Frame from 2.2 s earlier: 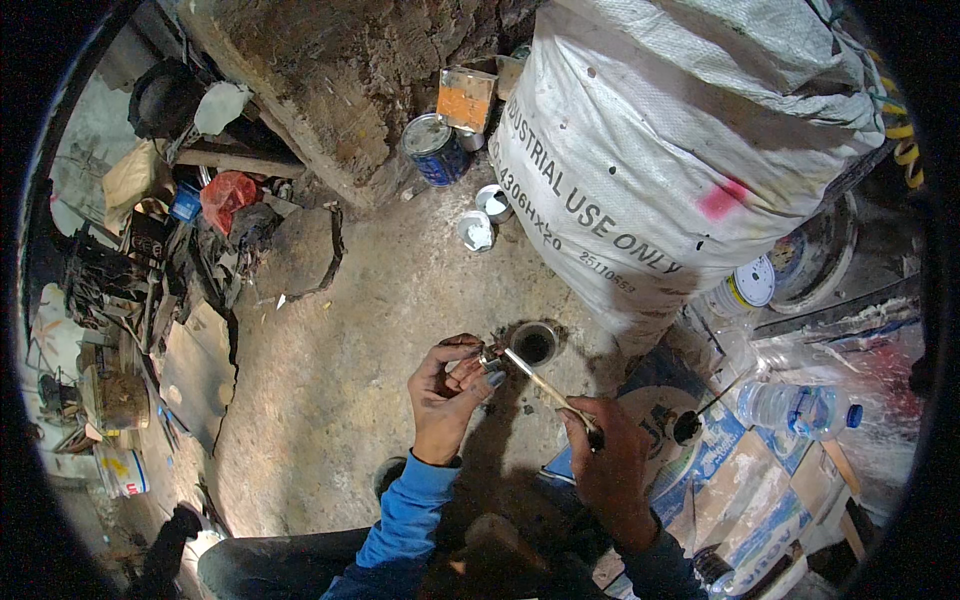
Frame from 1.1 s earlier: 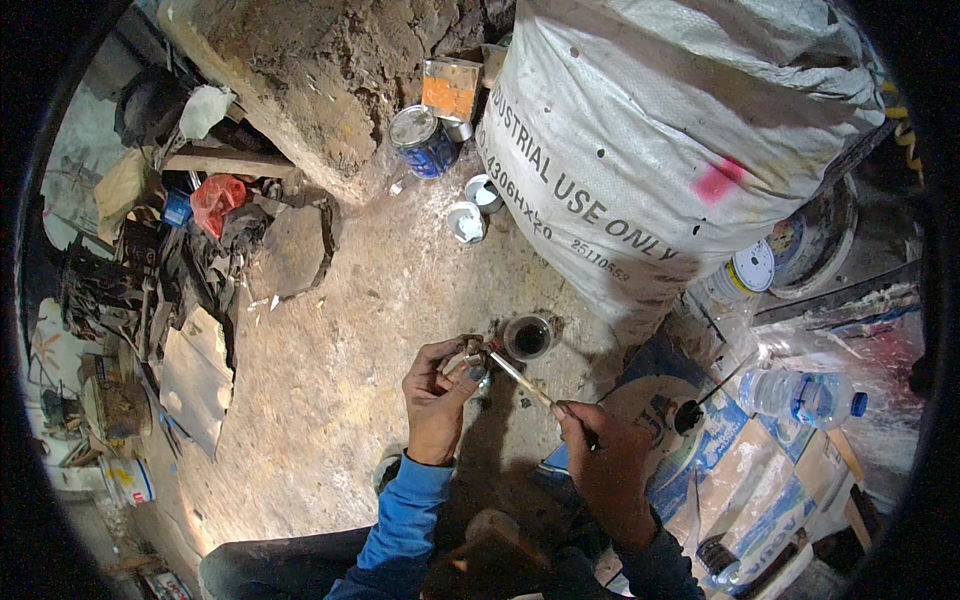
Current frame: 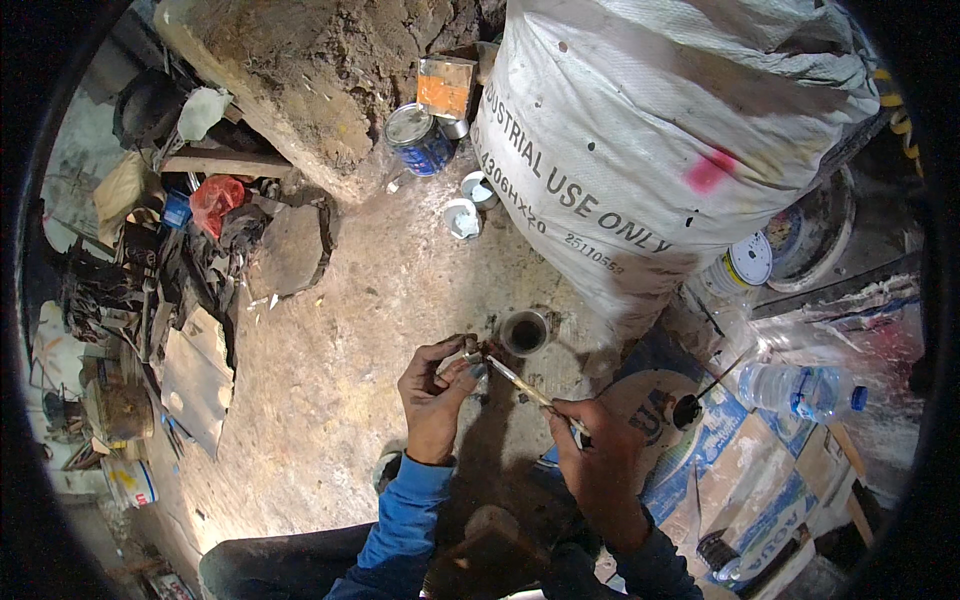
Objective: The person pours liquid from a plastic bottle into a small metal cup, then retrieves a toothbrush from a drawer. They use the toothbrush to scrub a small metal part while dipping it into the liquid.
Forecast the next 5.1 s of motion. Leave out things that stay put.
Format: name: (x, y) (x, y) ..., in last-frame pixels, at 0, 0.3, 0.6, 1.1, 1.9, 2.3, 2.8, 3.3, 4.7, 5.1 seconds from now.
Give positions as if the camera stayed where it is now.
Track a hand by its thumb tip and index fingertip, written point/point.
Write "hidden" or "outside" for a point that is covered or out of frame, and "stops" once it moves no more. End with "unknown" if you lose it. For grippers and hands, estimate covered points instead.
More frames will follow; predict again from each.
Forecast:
wooden-handled paintbrush: (534, 394) (555, 360) (554, 360) (552, 360) (562, 372) (543, 384) (542, 379) (546, 378) (530, 393) (602, 347)
left hand: (475, 367)/(460, 344) (475, 368)/(458, 339) (459, 359)/(447, 338) (471, 364)/(457, 339) (484, 366)/(466, 337) (479, 365)/(462, 339) (477, 366)/(460, 340) (473, 363)/(458, 338) (462, 366)/(449, 334) (463, 360)/(446, 323)
right hand: (557, 416)/(562, 410) (581, 388)/(589, 387) (526, 332)/(524, 335) (588, 374)/(596, 361) (592, 399)/(598, 390) (571, 406)/(575, 398) (565, 402)/(571, 391) (568, 400)/(573, 396) (558, 424)/(564, 418) (626, 383)/(629, 377)

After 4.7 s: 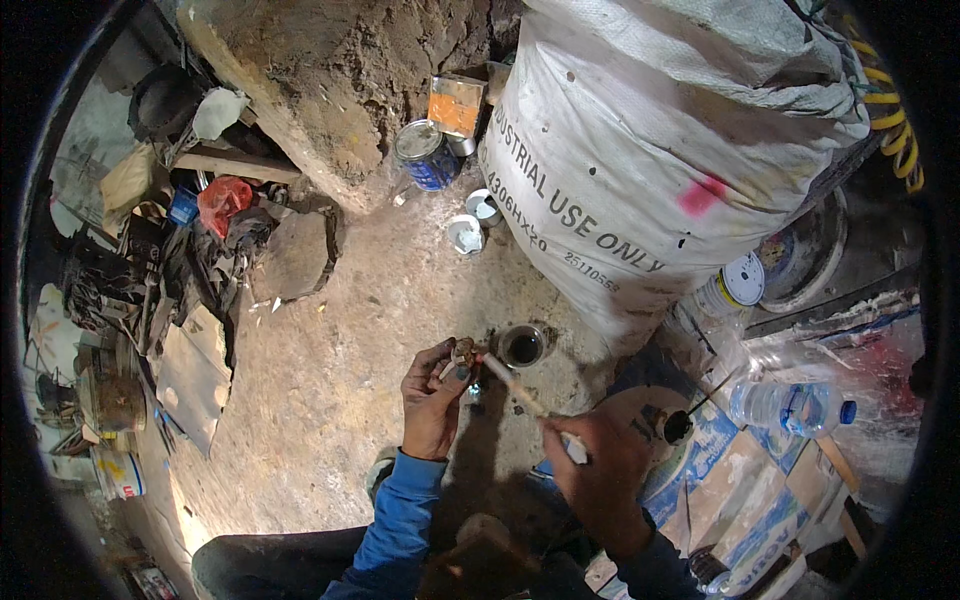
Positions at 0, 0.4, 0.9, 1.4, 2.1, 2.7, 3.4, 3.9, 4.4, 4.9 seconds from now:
small metal part: (465, 354) (460, 362) (438, 345) (426, 344) (497, 348) (495, 345) (498, 346) (499, 350) stops
wooden-handled paintbrush: (526, 399) (596, 360) (635, 455) (634, 457) hidden hidden hidden hidden hidden hidden
pink and white toothbrush: (543, 478) (543, 478) (543, 478) (558, 466) (504, 335) (513, 338) (545, 357) (554, 359) (536, 369) (568, 367)
left hand: (462, 373)/(450, 343) (463, 368)/(447, 333) (432, 351)/(428, 322) (424, 355)/(426, 332) (495, 350)/(493, 334) (496, 356)/(492, 337) (497, 358)/(495, 331) (503, 361)/(491, 332) (505, 363)/(491, 336) (497, 367)/(488, 340)
right hand: (552, 431)/(558, 425) (618, 395)/(622, 389) (635, 472)/(642, 465) (568, 487)/(575, 478) (532, 347)/(531, 324) (534, 356)/(537, 345) (602, 377)/(604, 366) (599, 382)/(601, 375) (581, 398)/(586, 393) (585, 395)/(587, 392)

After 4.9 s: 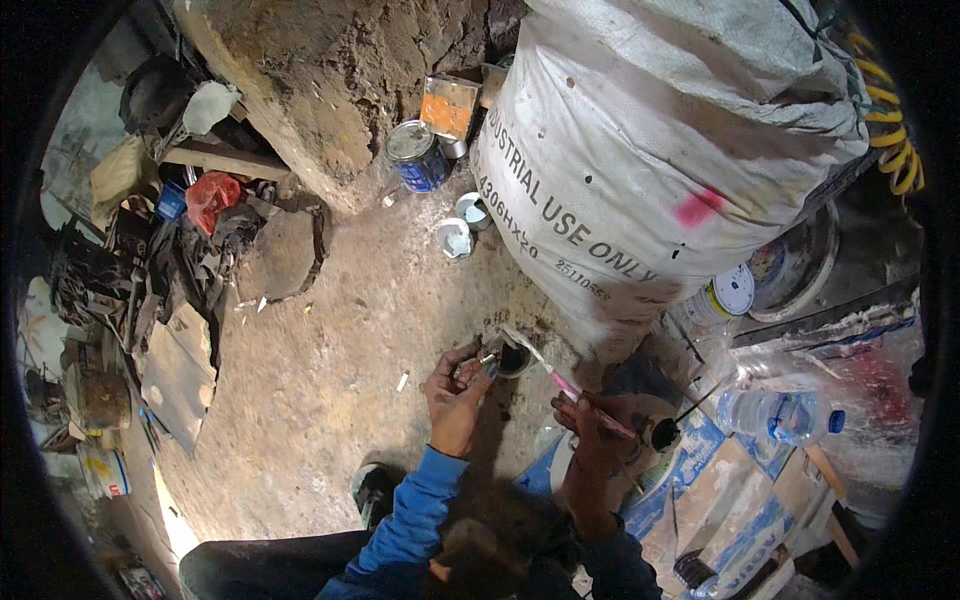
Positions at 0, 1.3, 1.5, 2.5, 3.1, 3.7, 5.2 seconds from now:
small metal part: (487, 360) (524, 418) (521, 416) (540, 412) (531, 404) (478, 370) (500, 396)
pink and white toothbrush: (569, 388) (570, 447) (573, 439) (598, 437) (604, 432) hidden (560, 363)
left hand: (485, 374)/(476, 346) (512, 437)/(516, 397) (508, 433)/(510, 388) (524, 430)/(530, 386) (517, 417)/(520, 372) (460, 375)/(478, 361) (474, 392)/(498, 393)
right hand: (574, 404)/(576, 401) (548, 426)/(548, 411) (544, 422)/(544, 407) (555, 416)/(553, 410) (572, 418)/(561, 393) (580, 360)/(579, 361) (590, 331)/(578, 339)

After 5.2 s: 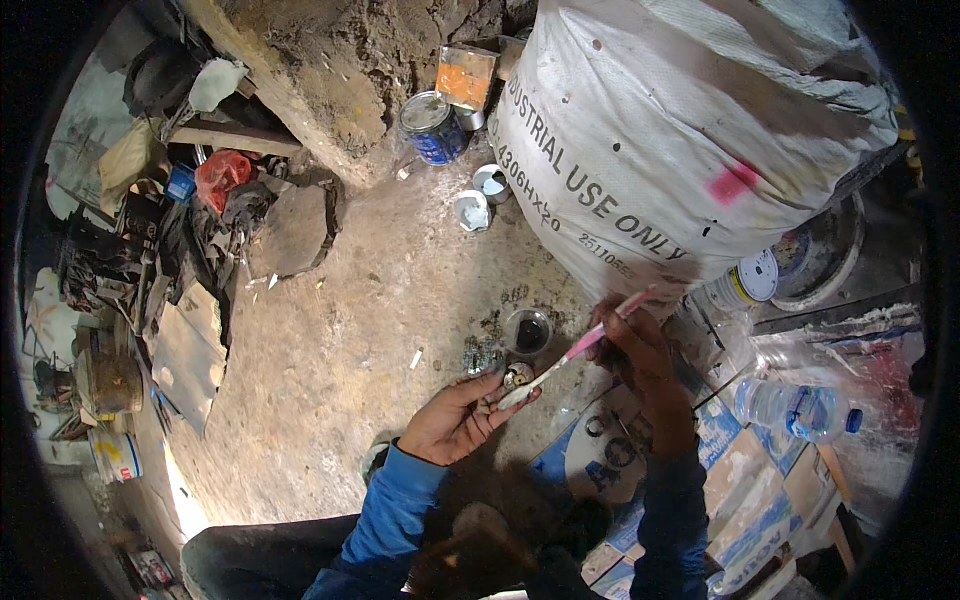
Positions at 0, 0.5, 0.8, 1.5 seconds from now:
small metal part: (518, 376) (515, 381) (517, 383) (489, 349)
pink and white toothbrush: (582, 343) (601, 327) (573, 342) (561, 318)
left hand: (491, 371)/(515, 373) (493, 370)/(521, 373) (489, 372)/(519, 376) (469, 352)/(489, 346)
right hand: (614, 310)/(601, 318) (633, 294)/(624, 298) (603, 315)/(591, 315) (561, 321)/(567, 320)

